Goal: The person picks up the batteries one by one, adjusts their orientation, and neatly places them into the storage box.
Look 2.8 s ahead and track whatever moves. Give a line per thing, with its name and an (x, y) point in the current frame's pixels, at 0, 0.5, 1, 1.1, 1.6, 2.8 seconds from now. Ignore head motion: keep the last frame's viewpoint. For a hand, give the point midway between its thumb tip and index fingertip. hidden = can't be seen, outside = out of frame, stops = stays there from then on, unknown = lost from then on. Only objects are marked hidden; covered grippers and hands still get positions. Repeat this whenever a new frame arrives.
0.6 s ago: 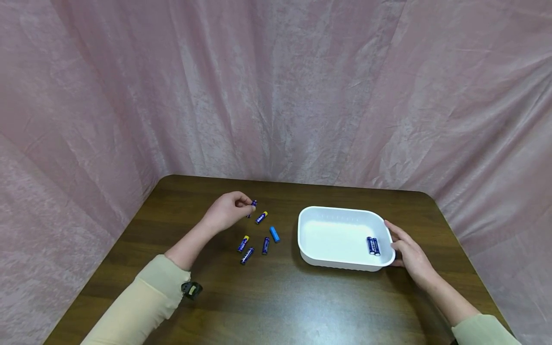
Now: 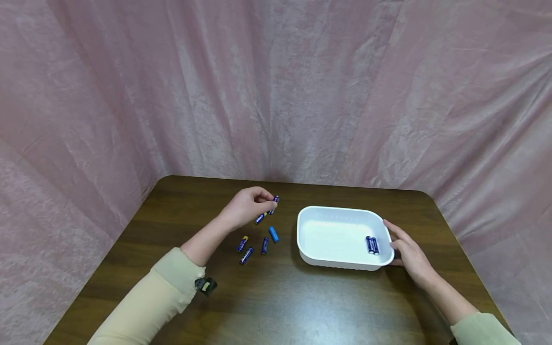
dark blue battery: (274, 204) (296, 203) (327, 211) (331, 214) (341, 222) hidden
left hand: (273, 203) (296, 202) (326, 210) (330, 212) (339, 220) unknown

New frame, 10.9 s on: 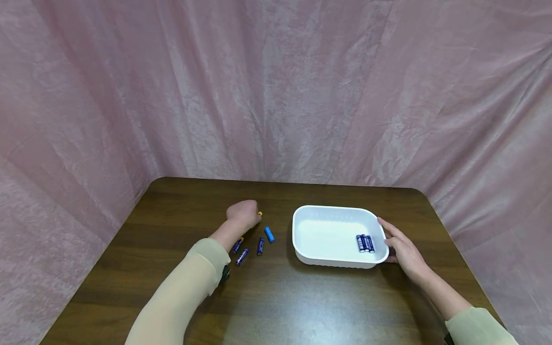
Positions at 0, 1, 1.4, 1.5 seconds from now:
blue battery with yellow tip: (257, 218) (258, 205) (265, 202) hidden
left hand: (254, 218) (258, 203) (265, 199) unknown

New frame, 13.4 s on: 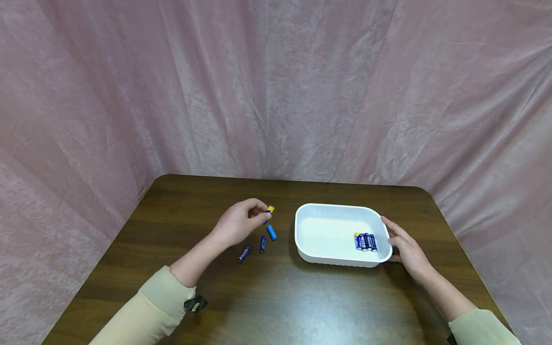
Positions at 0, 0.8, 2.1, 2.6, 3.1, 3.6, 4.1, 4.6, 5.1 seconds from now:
blue battery with yellow tip: (268, 215) (303, 215) (348, 220) (352, 224) (356, 232) (355, 236) (352, 238) (355, 241) (350, 240)
left hand: (267, 214) (302, 213) (345, 219) (350, 224) (354, 234) (350, 237) (348, 238) (350, 238) (349, 232)

